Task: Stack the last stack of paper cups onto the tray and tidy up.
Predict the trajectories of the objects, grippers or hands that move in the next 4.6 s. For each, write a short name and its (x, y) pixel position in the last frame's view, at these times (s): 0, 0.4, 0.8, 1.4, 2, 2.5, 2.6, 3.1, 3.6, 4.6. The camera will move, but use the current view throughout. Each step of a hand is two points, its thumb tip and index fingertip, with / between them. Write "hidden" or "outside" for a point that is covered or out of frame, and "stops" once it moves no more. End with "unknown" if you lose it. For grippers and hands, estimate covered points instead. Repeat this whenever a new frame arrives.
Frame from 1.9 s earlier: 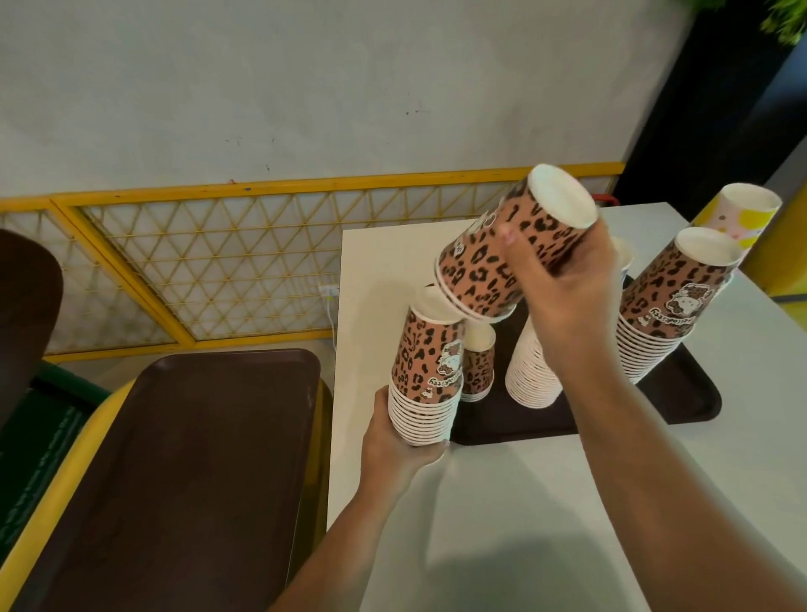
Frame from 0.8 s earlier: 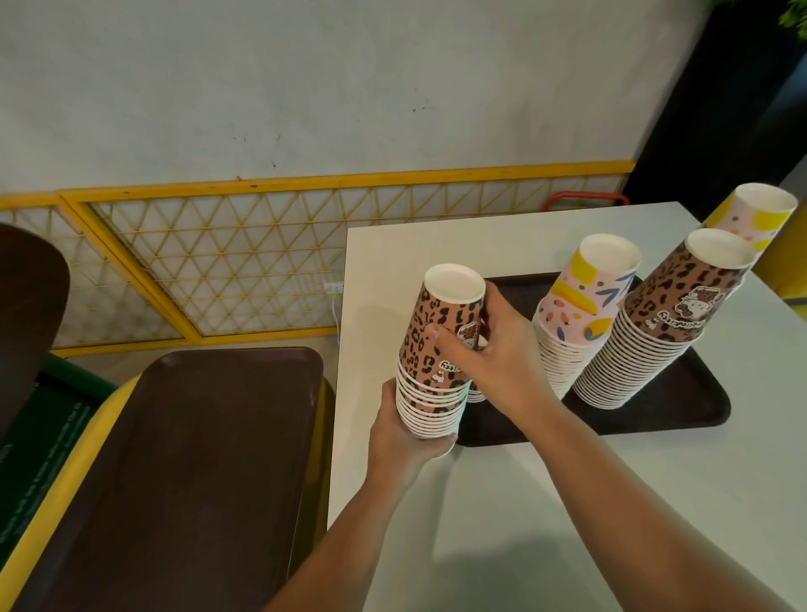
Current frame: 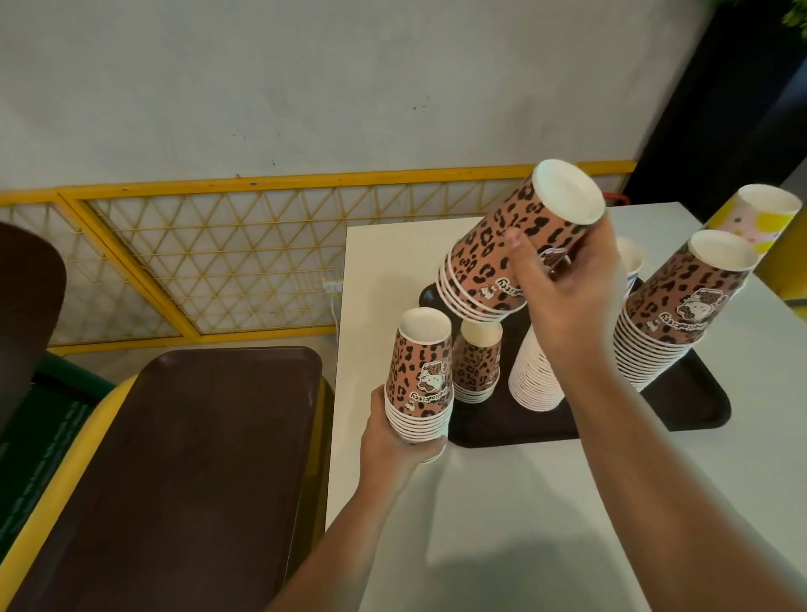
left hand: (454, 443)/(408, 387) (455, 440)/(408, 383) (458, 439)/(411, 381) (464, 439)/(421, 382) (459, 435)/(411, 375) (464, 429)/(420, 372) (468, 431)/(422, 372) (462, 433)/(421, 379) (466, 429)/(421, 374) (467, 427)/(419, 374)
right hand: (512, 230)/(555, 190) (467, 311)/(506, 277) (457, 313)/(488, 268) (432, 318)/(458, 272) (470, 295)/(508, 257) (410, 371)/(444, 309) (416, 367)/(446, 309) (492, 242)/(542, 198) (467, 312)/(514, 269) (507, 225)/(551, 189)

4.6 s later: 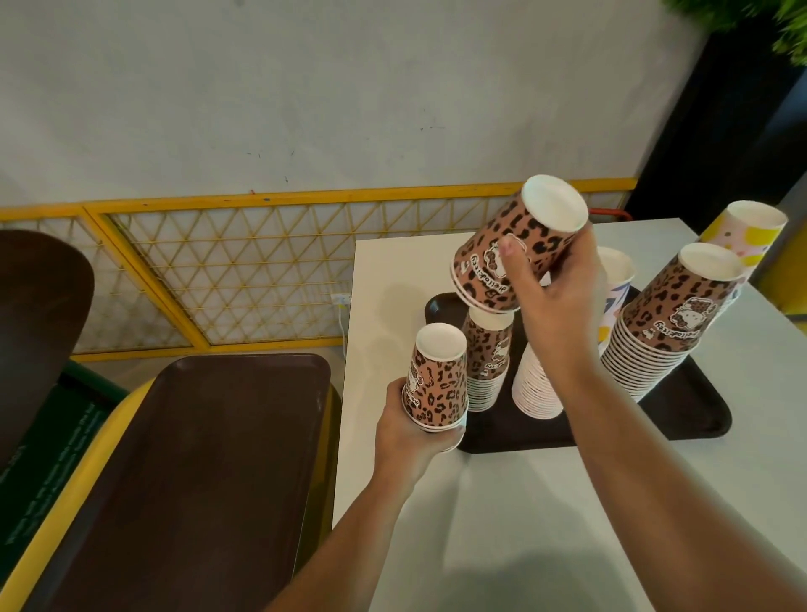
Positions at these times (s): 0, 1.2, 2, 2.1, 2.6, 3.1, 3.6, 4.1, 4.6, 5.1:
stack of leopard-print paper cups: (436, 382) (444, 395) (443, 379) (443, 378) (453, 375) (448, 384) (448, 377) (455, 369) (456, 374) (454, 367)
left hand: (470, 430)/(424, 379) (481, 428)/(433, 374) (473, 425)/(428, 372) (474, 424)/(429, 372) (482, 434)/(440, 373) (478, 426)/(435, 370) (478, 420)/(436, 367) (495, 428)/(437, 352) (485, 428)/(439, 357) (485, 420)/(436, 353)
right hand: (505, 236)/(546, 205) (436, 325)/(472, 282) (454, 337)/(489, 287) (442, 361)/(473, 304) (440, 367)/(471, 309) (498, 239)/(550, 193) (463, 323)/(506, 278) (431, 363)/(468, 309) (501, 233)/(565, 188) (473, 302)/(539, 248)

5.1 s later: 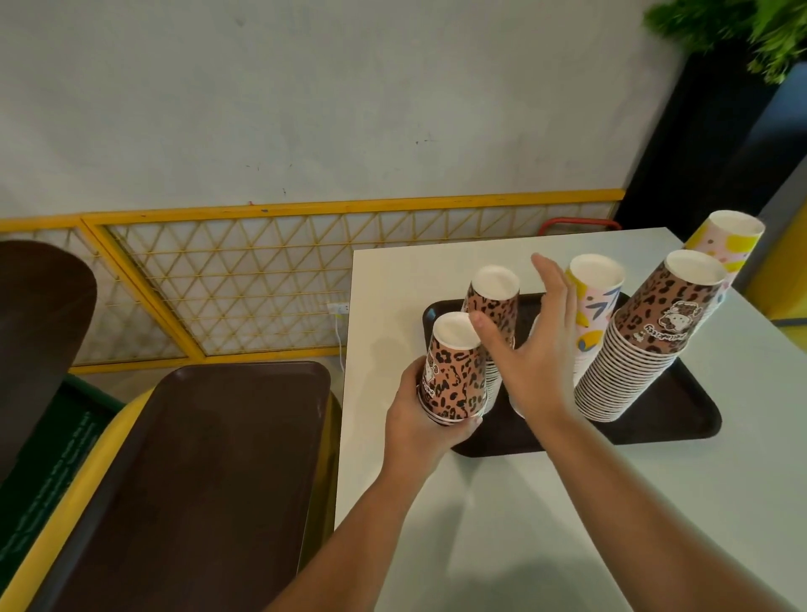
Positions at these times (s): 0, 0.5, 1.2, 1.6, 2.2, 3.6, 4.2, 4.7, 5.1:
stack of leopard-print paper cups: (454, 371) (463, 361) (439, 363) (434, 267) (491, 315) (492, 316) (494, 319) (494, 326) (493, 318)
stack of leopard-print paper cups: (644, 337) (644, 337) (644, 337) (644, 337) (644, 337) (644, 337) (644, 337) (642, 338) (594, 332)
stack of pink fruit-print cups with blue leaves: (584, 323) (584, 323) (584, 323) (584, 323) (584, 323) (556, 272) (563, 267) stops
left hand: (484, 422)/(436, 358) (494, 412)/(445, 347) (475, 405)/(427, 344) (484, 313)/(420, 253) (523, 328)/(482, 272) (517, 340)/(485, 288) (538, 352)/(475, 283) (521, 343)/(470, 295) (515, 330)/(461, 293)
right hand: (473, 306)/(534, 255) (440, 370)/(483, 311) (480, 282)/(533, 243) (502, 296)/(519, 271) (555, 318)/(602, 291) (531, 287)/(584, 258) (563, 335)/(596, 309) (609, 364)/(667, 320) (576, 369)/(607, 312)

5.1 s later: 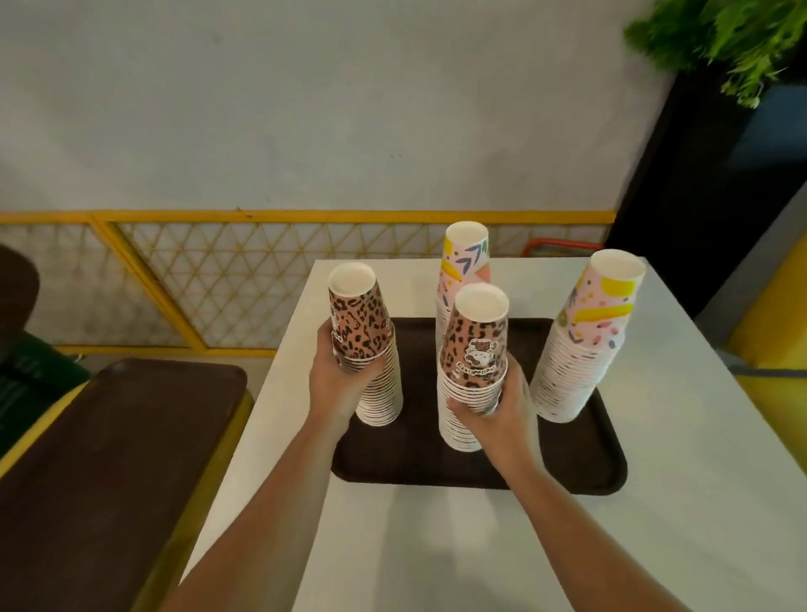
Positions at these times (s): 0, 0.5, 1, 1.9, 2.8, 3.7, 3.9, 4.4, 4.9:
stack of leopard-print paper cups: (366, 343) (359, 306) (362, 288) (362, 288) (362, 288) (362, 288) (362, 288) (361, 293) (367, 277)
stack of leopard-print paper cups: (473, 367) (422, 346) (412, 337) (412, 337) (412, 337) (412, 337) (413, 340) (430, 306) (435, 281)
stack of pink fruit-print cups with blue leaves: (463, 284) (463, 284) (463, 284) (452, 304) (491, 281) stops
stack of pink fruit-print cups with yellow banana: (584, 338) (584, 338) (584, 338) (579, 328) (566, 282) stops
left hand: (388, 357)/(344, 315) (385, 315)/(347, 280) (381, 331)/(344, 308) (487, 358)/(435, 337) (514, 338)/(475, 309) (392, 430)/(369, 401) (369, 394)/(333, 365) (392, 359)/(358, 326) (391, 341)/(361, 311)
right hand: (446, 404)/(491, 347) (398, 375)/(439, 325) (440, 359)/(469, 321) (539, 387)/(581, 350) (538, 342)/(569, 310) (424, 415)/(450, 355) (397, 415)/(436, 358) (408, 371)/(449, 332) (424, 343)/(457, 310)

